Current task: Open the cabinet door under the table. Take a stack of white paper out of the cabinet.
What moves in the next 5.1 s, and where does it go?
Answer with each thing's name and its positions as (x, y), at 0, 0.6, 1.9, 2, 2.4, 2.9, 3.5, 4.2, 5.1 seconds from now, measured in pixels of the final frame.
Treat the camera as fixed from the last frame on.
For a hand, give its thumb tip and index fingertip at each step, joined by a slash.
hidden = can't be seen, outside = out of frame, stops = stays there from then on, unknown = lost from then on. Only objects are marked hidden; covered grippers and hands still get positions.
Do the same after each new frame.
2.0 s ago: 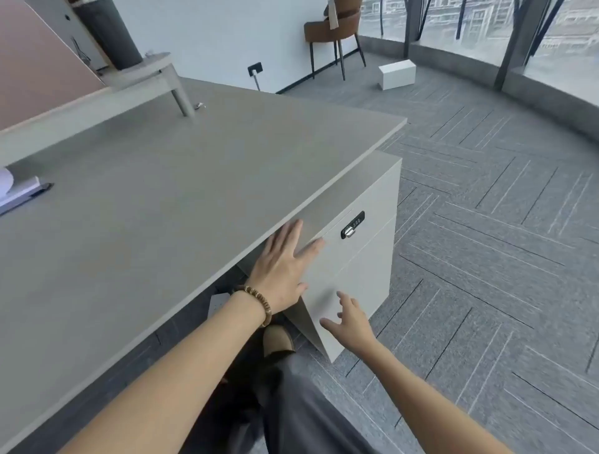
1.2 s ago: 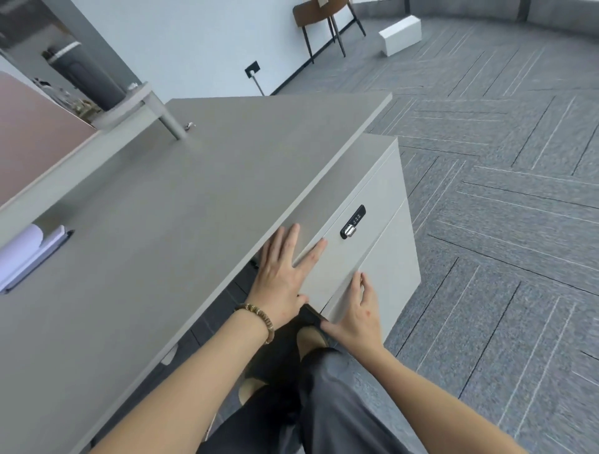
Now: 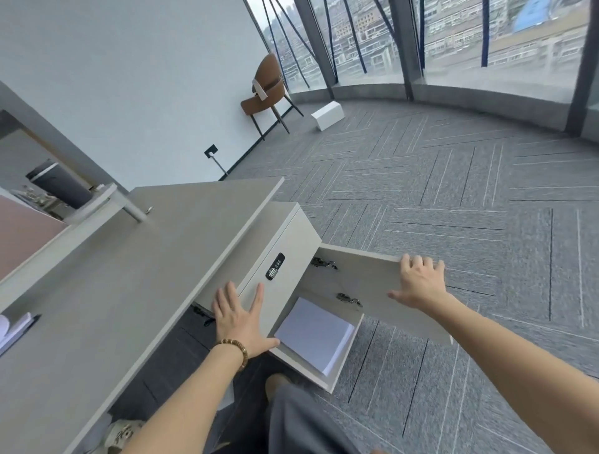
light gray cabinet door: (384, 290) (391, 288) (421, 267) stops
stack of white paper: (314, 334) (314, 334) (314, 334) (314, 334) (311, 326) (311, 326) (334, 342) (339, 344) (329, 324)
left hand: (280, 337)/(256, 280) (268, 319)/(259, 292) (328, 346)/(303, 332) (330, 349)/(304, 337) (332, 351)/(305, 357) (336, 351)/(309, 355) (353, 377)/(327, 373) (349, 370)/(340, 369) (320, 344)/(317, 336)
right hand: (385, 294)/(408, 260) (364, 286)/(379, 251) (342, 326)/(347, 317) (344, 325)/(349, 316) (335, 328)/(342, 318) (338, 323)/(344, 318) (366, 342)/(370, 338) (360, 346)/(367, 342) (349, 326)/(358, 318)

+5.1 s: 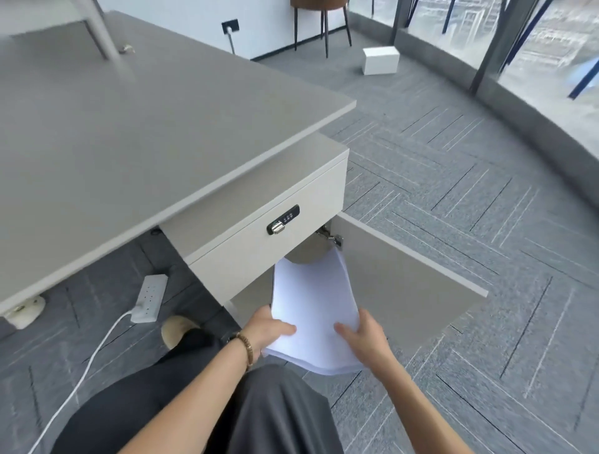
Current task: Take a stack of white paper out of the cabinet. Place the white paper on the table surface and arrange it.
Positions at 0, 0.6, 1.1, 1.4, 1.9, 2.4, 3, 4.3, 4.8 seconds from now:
stack of white paper: (314, 314) (386, 367) outside outside outside outside outside outside outside
left hand: (294, 332)/(292, 318) (350, 398)/(348, 358) unknown
right hand: (337, 326)/(347, 319) (426, 375)/(444, 374) unknown

